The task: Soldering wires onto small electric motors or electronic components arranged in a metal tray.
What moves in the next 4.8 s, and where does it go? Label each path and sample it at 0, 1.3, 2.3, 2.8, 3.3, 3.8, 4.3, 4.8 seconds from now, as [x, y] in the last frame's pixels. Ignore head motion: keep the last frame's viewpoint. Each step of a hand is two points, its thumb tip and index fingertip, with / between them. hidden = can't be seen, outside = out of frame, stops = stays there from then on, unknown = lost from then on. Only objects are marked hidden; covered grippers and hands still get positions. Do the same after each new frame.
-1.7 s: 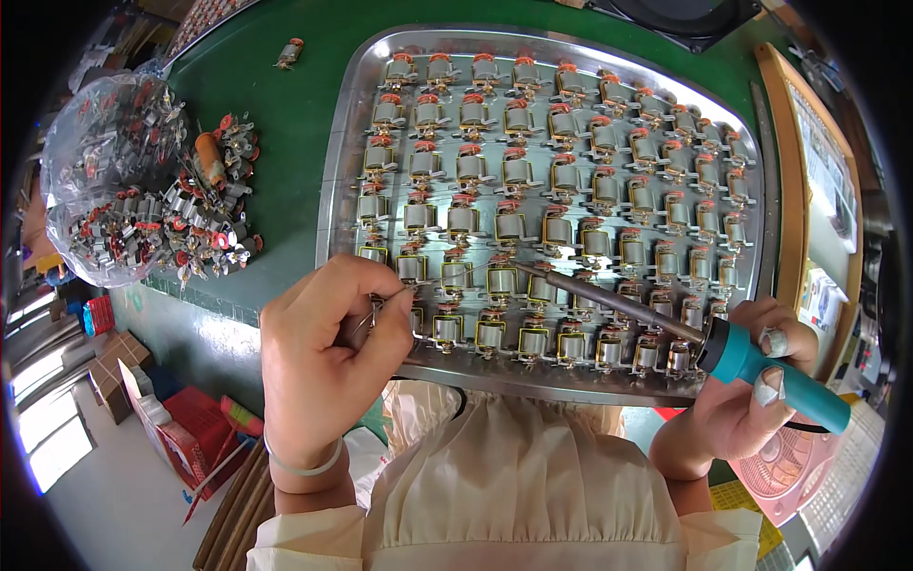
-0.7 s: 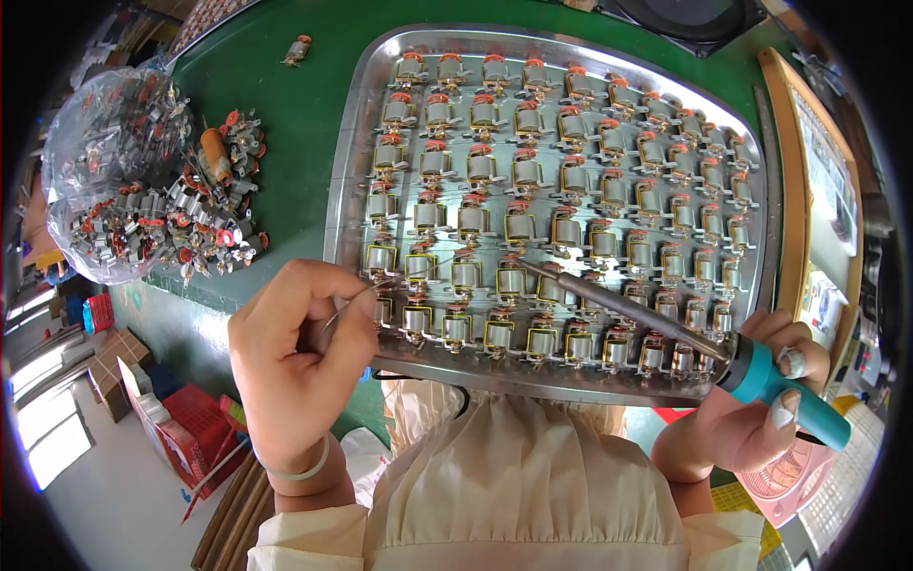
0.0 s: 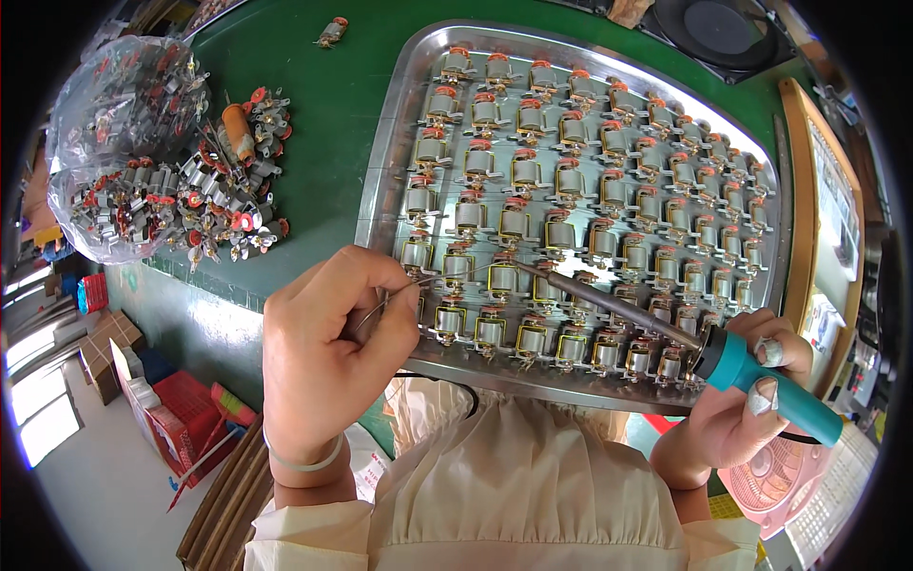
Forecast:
teal-handled soldering iron: [688, 340] [685, 335] [652, 326] [655, 323] [654, 333] [616, 315] stops
thin solder wire: [422, 280] [429, 280] [385, 271] [372, 269] [368, 264] [354, 260] stops
left hand: [399, 297]/[392, 295] [409, 294]/[400, 292] [365, 286]/[355, 285] [354, 289]/[342, 283] [344, 284]/[331, 281] [336, 279]/[322, 275] unknown
right hand: [765, 388]/[767, 343] [779, 381]/[770, 346] [744, 383]/[740, 337] [767, 390]/[759, 343] [761, 400]/[758, 359] [718, 374]/[721, 322] stops

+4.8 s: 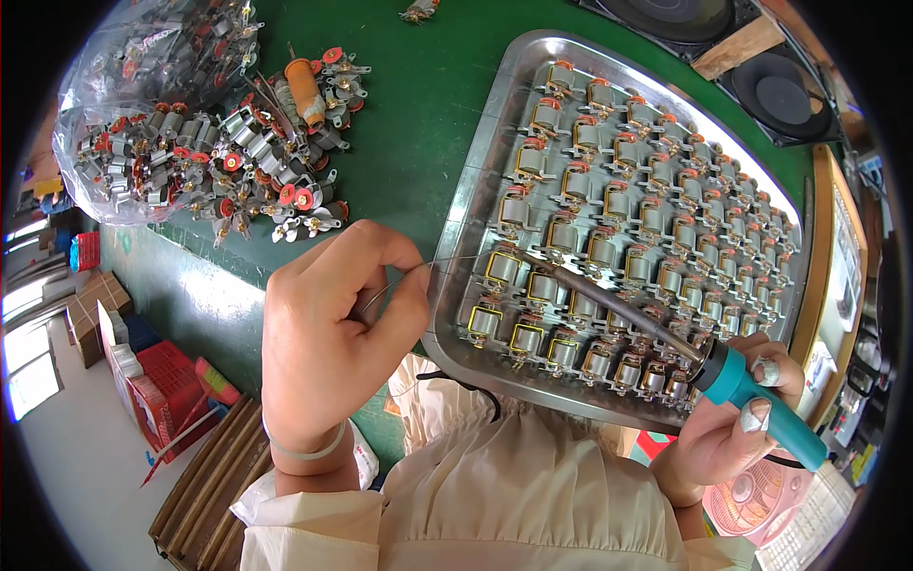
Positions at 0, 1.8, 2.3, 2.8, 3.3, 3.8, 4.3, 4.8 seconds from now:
teal-handled soldering iron: [680, 347] [692, 362] [687, 358] [677, 348] stops
right hand: [764, 405]/[760, 362] [772, 419]/[768, 390] [768, 423]/[764, 384] [760, 407]/[758, 368] stops

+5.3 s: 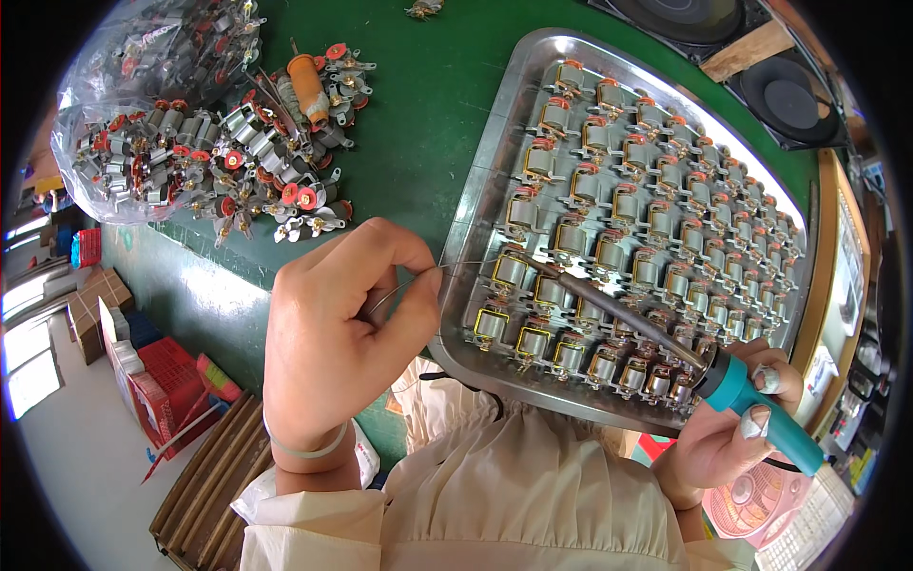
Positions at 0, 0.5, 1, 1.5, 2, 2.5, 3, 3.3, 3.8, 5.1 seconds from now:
teal-handled soldering iron: [680, 351] [704, 377] [764, 379] [816, 398] [812, 407] [805, 403] [803, 399] [807, 407] [801, 400] [792, 394]
thin solder wire: [421, 270] [410, 275] [423, 284] [706, 378] [794, 297] [779, 297] [779, 301] [774, 286] [761, 290] [739, 283]
right hand: [761, 413]/[759, 374] [782, 449]/[780, 411] [811, 463]/[813, 433] [823, 475]/[835, 448] [834, 449]/[839, 428] [832, 441]/[834, 421] [833, 436]/[833, 420] [835, 448]/[836, 430] [829, 437]/[830, 418] [825, 432]/[827, 410]

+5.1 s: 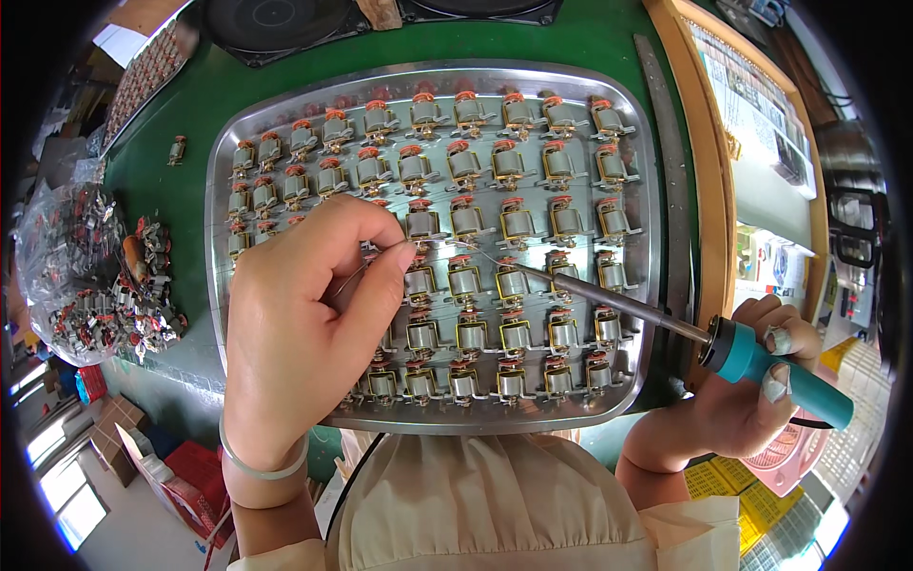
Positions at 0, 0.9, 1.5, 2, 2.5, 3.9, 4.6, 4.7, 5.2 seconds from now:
teal-handled soldering iron: [692, 331] [659, 326] [638, 334] [615, 325] [593, 331] [569, 317] [514, 328] [510, 326] [520, 328]
thin solder wire: [429, 240] [380, 240] [322, 249] [331, 248] [297, 248] [303, 248] [267, 255] [269, 255] [252, 257]
left hand: [392, 254]/[380, 257] [348, 256]/[336, 259] [289, 266]/[283, 263] [309, 265]/[296, 268] [273, 266]/[263, 265] [285, 266]/[277, 265] [248, 274]/[239, 273] [254, 275]/[243, 275] [235, 275]/[227, 277]
right hand: [779, 374]/[777, 333] [751, 375]/[749, 325] [740, 387]/[734, 338] [723, 378]/[723, 321] [703, 400]/[710, 332] [691, 380]/[688, 321] [611, 411]/[650, 333] [604, 412]/[646, 334] [635, 438]/[660, 351]

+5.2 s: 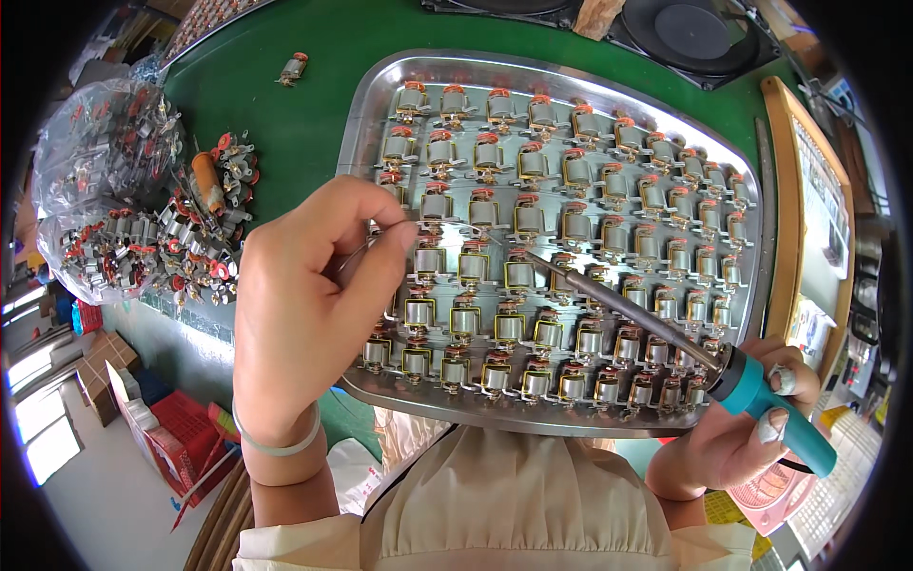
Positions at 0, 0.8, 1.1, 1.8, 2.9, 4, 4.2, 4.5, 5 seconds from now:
teal-handled soldering iron: [692, 348] [655, 339] [658, 345] [652, 336] [655, 336] [616, 324] stops
thin solder wire: [425, 221] [397, 229] [289, 250] [347, 235] [343, 233] [338, 237] [311, 242] stops
left hand: [392, 236]/[381, 237] [369, 246]/[359, 243] [259, 272]/[256, 273] [310, 257]/[297, 263] [318, 256]/[308, 257] [316, 261]/[306, 259] [289, 266]/[279, 263] stops
right hand: [777, 425]/[775, 376] [741, 409]/[744, 357] [752, 426]/[752, 370] [739, 399]/[743, 352] [763, 424]/[764, 369] [724, 407]/[728, 352] [731, 418]/[730, 361] [734, 405]/[730, 355] [728, 405]/[729, 353]

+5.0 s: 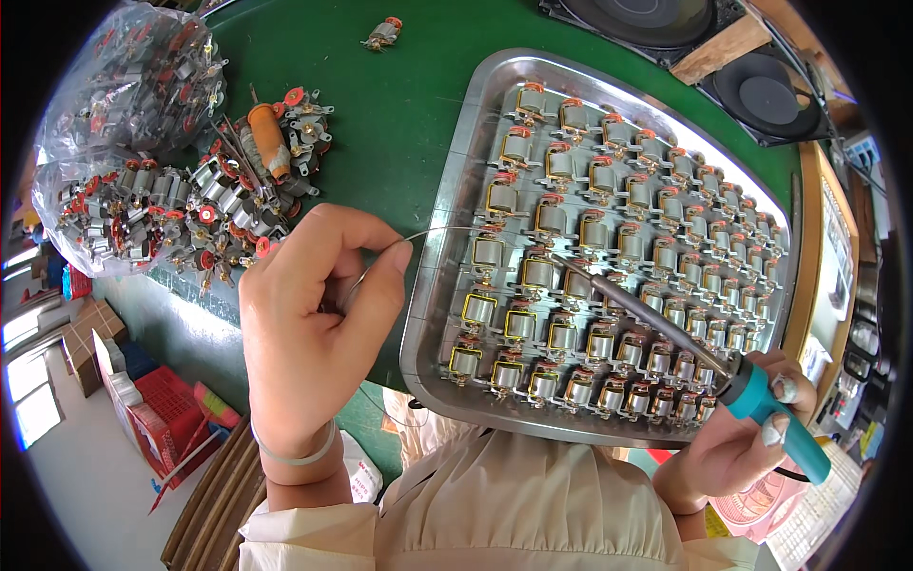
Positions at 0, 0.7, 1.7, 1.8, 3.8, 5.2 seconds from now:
teal-handled soldering iron: [700, 353] [668, 339] [764, 375] [770, 377] [809, 371] [795, 383]
thin solder wire: [422, 233] [406, 225] [465, 232] [528, 225] hidden [770, 265]
left hand: [384, 257]/[378, 253] [373, 248]/[365, 249] [369, 340]/[387, 326] [453, 335]/[442, 306] unknown
right hand: [781, 418]/[777, 379] [752, 420]/[751, 367] [813, 467]/[815, 418] [814, 467]/[817, 421] [823, 422]/[828, 402] [823, 425]/[824, 406]

